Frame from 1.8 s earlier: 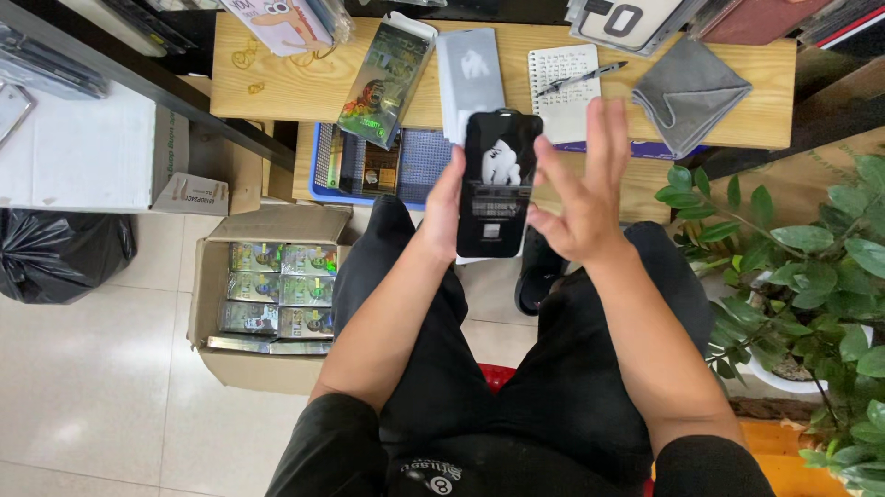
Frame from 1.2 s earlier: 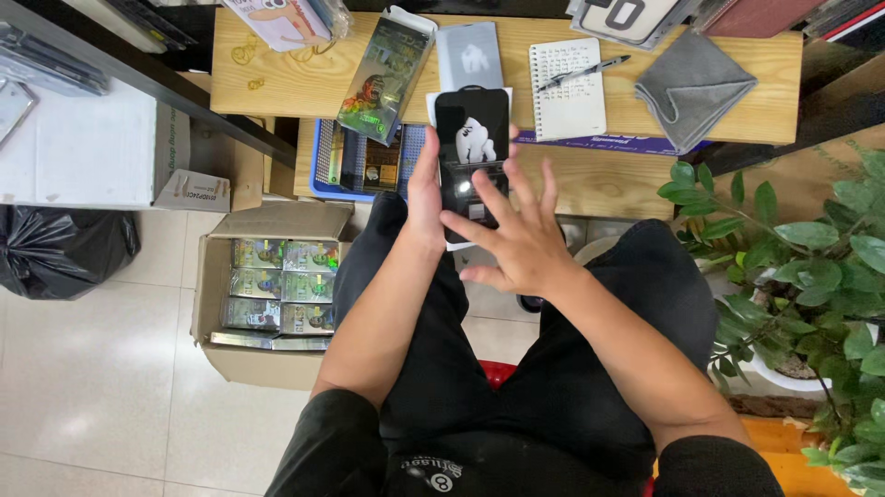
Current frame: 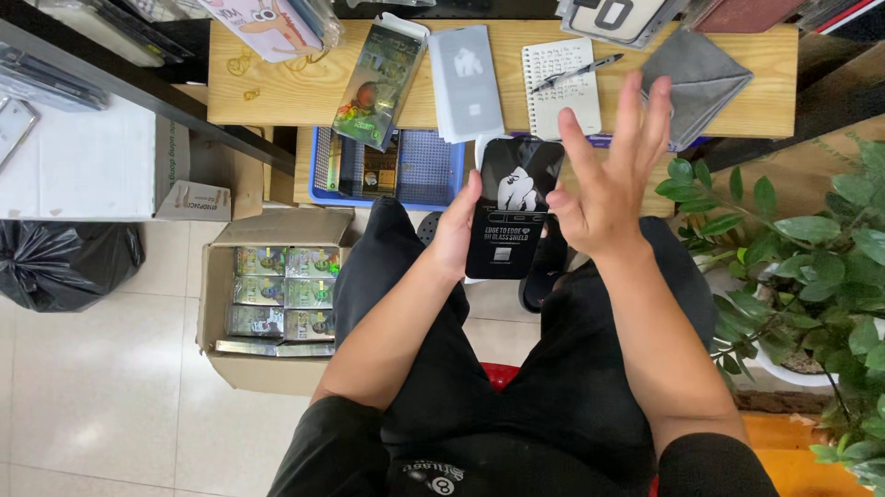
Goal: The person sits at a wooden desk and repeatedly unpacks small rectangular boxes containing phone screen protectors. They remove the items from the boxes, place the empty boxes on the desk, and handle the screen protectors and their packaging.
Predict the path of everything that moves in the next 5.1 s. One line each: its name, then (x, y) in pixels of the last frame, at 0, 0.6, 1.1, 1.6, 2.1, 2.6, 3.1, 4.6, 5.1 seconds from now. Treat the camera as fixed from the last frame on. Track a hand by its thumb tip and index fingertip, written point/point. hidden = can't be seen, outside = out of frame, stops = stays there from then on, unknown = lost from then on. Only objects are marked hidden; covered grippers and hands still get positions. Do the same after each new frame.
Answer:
black glass screen protector with gorilla print: (510, 208) (506, 205) (487, 188) (436, 162) (498, 203) (512, 207) (539, 160) (577, 192) (578, 193)
white translucent sleeve: (481, 152) (474, 153) (461, 229) (429, 247) (470, 140) (495, 152) (521, 177) (479, 181) (481, 180)
left hand: (478, 171)/(546, 183) (468, 169)/(541, 173) (449, 143)/(516, 145) (385, 125)/(458, 115) (456, 154)/(520, 157) (500, 172)/(530, 165) (541, 197)/(521, 133) (467, 160)/(481, 134) (471, 163)/(484, 136)
right hand: (554, 203)/(556, 120) (541, 211)/(542, 126) (468, 260)/(458, 185) (466, 289)/(437, 238) (534, 227)/(512, 158) (532, 212)/(530, 134) (544, 174)/(547, 123) (640, 146)/(581, 117) (642, 146)/(582, 115)

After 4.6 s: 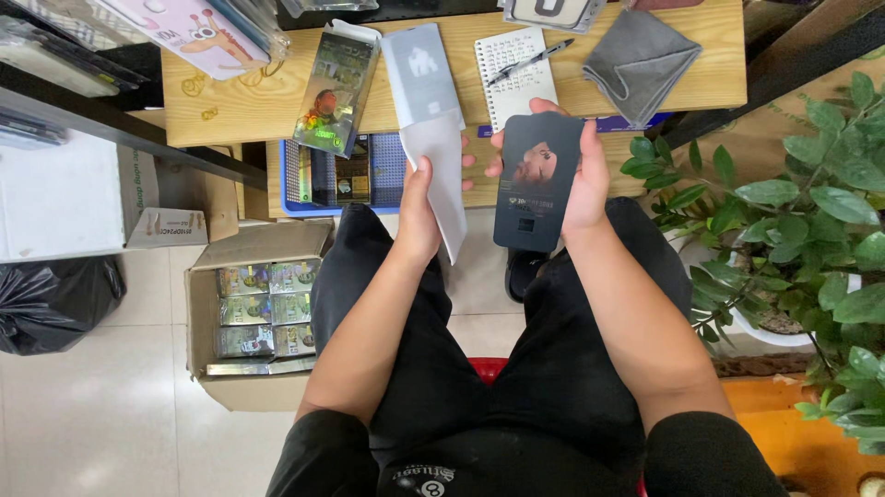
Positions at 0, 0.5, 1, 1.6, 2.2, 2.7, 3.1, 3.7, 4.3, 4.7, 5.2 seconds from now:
black glass screen protector with gorilla print: (536, 181) (538, 181) (541, 171) (576, 129) (540, 141) hidden hidden hidden hidden hidden hidden
white translucent sleeve: (440, 179) (442, 178) (456, 181) (471, 166) (486, 171) (456, 173) (404, 117) (325, 80) (326, 88) stops
white translucent sleeve: (422, 77) (422, 77) (422, 77) (422, 77) (422, 77) (422, 77) (422, 77) (420, 79) (432, 80) (417, 141) (420, 149)
shiny green screen protector box: (336, 90) (336, 90) (336, 90) (336, 90) (336, 90) (336, 90) (336, 90) (355, 68) (329, 150) stops
left hand: (426, 160)/(440, 133) (430, 162)/(444, 134) (444, 165)/(459, 138) (463, 174)/(463, 167) (484, 178)/(495, 167) (454, 148)/(447, 140) (380, 125)/(365, 100) (362, 113)/(315, 77) (397, 97)/(366, 78) (369, 99)/(436, 88) (371, 115)/(454, 117)
right hand: (591, 130)/(532, 106) (593, 130)/(533, 104) (578, 107)/(540, 97) (668, 97)/(628, 76) (561, 140)/(600, 99) (477, 177)/(484, 145) (478, 159)/(473, 160) (429, 131)/(452, 95) (467, 124)/(473, 124) (449, 190)/(448, 189) (456, 210)/(460, 199)

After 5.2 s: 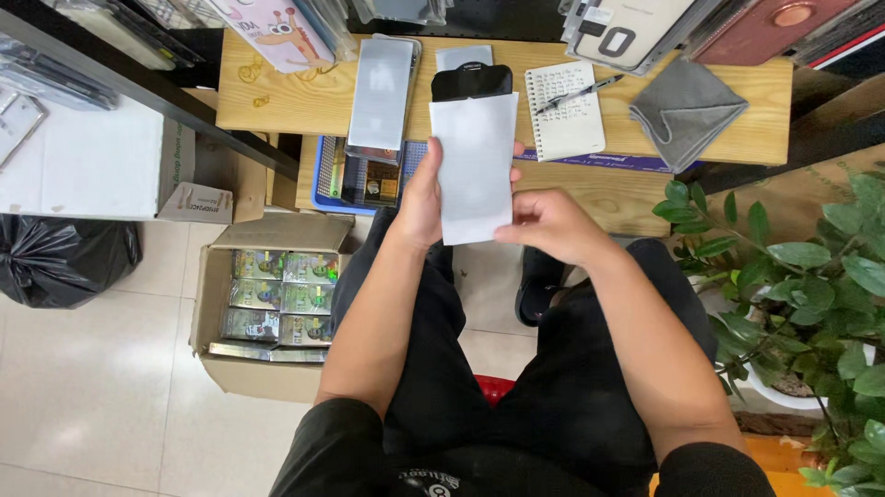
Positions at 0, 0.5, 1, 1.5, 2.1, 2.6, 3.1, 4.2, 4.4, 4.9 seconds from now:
black glass screen protector with gorilla print: (472, 84) (599, 178) (592, 189) (537, 225) (518, 207) (468, 168) (475, 176) (444, 160) (448, 163) (482, 182)
white translucent sleeve: (476, 168) (570, 257) (560, 274) (528, 294) (510, 277) (458, 251) (481, 254) (446, 246) (467, 245) (468, 261)
left hand: (432, 130)/(509, 142) (526, 196)/(596, 233) (535, 205)/(607, 233) (505, 171)/(578, 210) (486, 172)/(548, 182) (424, 137)/(504, 143) (432, 139)/(504, 143) (399, 134)/(468, 121) (403, 137)/(474, 125) (435, 149)/(508, 154)
right hand: (493, 229)/(498, 219) (663, 199)/(594, 138) (678, 135)/(630, 101) (614, 164)/(570, 128) (560, 209)/(549, 138) (474, 291)/(447, 238) (550, 185)/(559, 182) (460, 300)/(434, 248) (491, 277)/(463, 222) (488, 269)/(462, 215)

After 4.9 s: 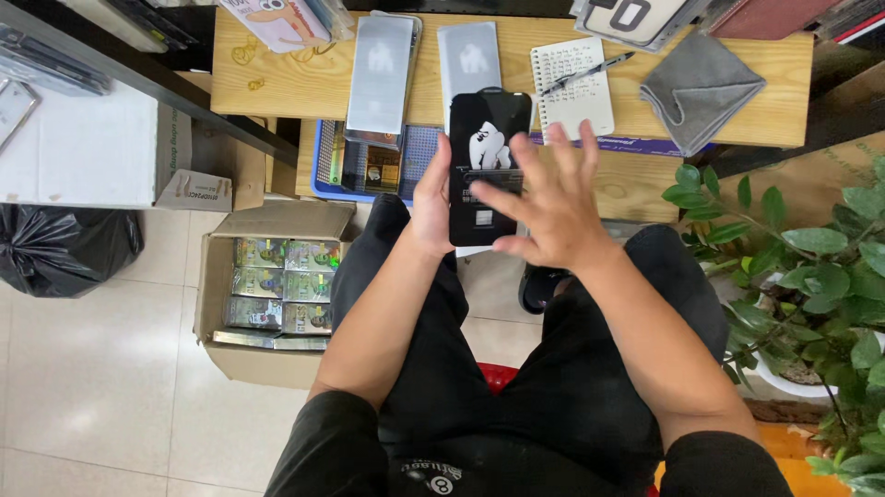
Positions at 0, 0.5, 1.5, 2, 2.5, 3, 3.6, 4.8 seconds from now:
black glass screen protector with gorilla print: (487, 167) (494, 169) (525, 195) (512, 187) (481, 160) (469, 152) (426, 131) (455, 148)
white translucent sleeve: (472, 250) (480, 253) (494, 265) (498, 264) (478, 244) (480, 235) (465, 194) (473, 210)
left hand: (438, 133)/(514, 137) (448, 134)/(527, 137) (496, 164)/(544, 158) (472, 150)/(545, 159) (443, 113)/(513, 113) (427, 111)/(497, 106) (375, 108)/(438, 74) (399, 118)/(459, 102)
right hand: (492, 258)/(466, 202) (491, 280)/(458, 216) (529, 208)/(531, 121) (554, 198)/(571, 110) (508, 228)/(515, 140) (505, 223)/(504, 147) (496, 245)/(478, 186) (477, 260)/(458, 214)

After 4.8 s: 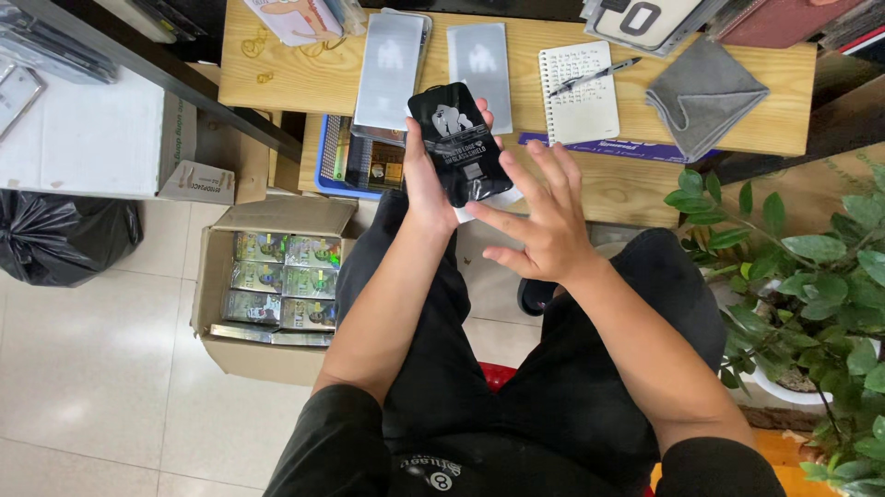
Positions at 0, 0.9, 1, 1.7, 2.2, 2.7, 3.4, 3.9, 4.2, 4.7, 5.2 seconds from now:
black glass screen protector with gorilla print: (462, 145) (471, 148) (483, 149) (534, 173) (557, 171) (560, 175) (564, 175) (604, 181) (612, 184) (608, 181) (604, 182)
white translucent sleeve: (477, 207) (467, 206) (471, 199) (509, 180) (539, 172) (536, 177) (537, 169) (510, 162) (477, 156) (491, 161) (495, 161)
left hand: (406, 114)/(466, 99) (426, 116)/(478, 104) (436, 116)/(480, 103) (512, 178)/(515, 97) (567, 234)/(546, 117) (569, 240)/(549, 124) (573, 237)/(549, 121) (513, 176)/(511, 109) (480, 152)/(477, 109) (493, 153)/(487, 116) (495, 151)/(495, 118)
right hand: (482, 256)/(464, 210) (486, 272)/(466, 223) (492, 271)/(472, 219) (555, 243)/(518, 184) (586, 214)/(566, 141) (617, 172)/(573, 113) (592, 170)/(568, 113) (682, 133)/(598, 97) (697, 142)/(611, 108) (691, 128)/(605, 103) (687, 132)/(604, 105)

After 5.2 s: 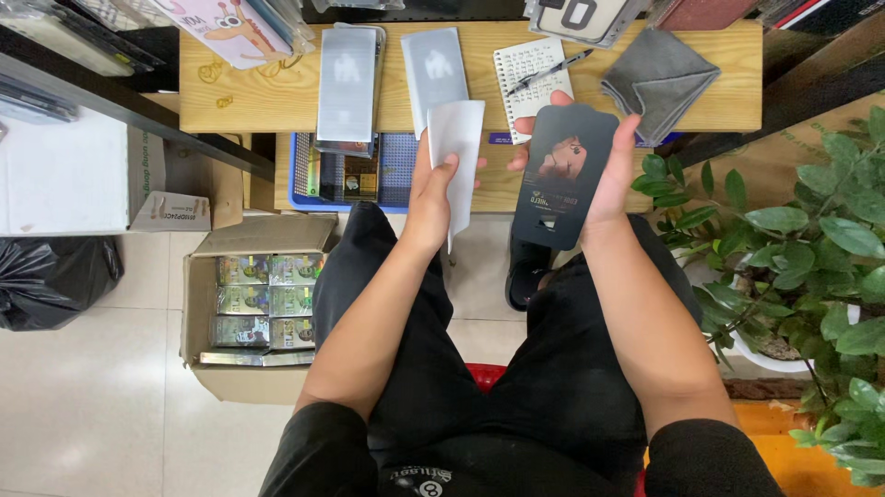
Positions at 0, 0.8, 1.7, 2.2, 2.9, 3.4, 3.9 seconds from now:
black glass screen protector with gorilla print: (563, 175) (562, 176) (562, 170) (561, 170) (591, 138) (600, 121) (543, 139)
white translucent sleeve: (456, 164) (460, 165) (461, 164) (465, 165) (484, 151) (493, 155) (501, 170)
left hand: (454, 155)/(453, 122) (455, 158)/(449, 117) (456, 154)/(455, 122) (455, 152)/(462, 124) (474, 156)/(481, 154) (478, 171)/(487, 153) (502, 178)/(509, 157)
right hand: (635, 120)/(554, 100) (637, 122)/(550, 97) (632, 108)/(550, 94) (627, 107)/(547, 96) (672, 101)/(627, 52) (697, 100)/(658, 70) (570, 145)/(591, 94)

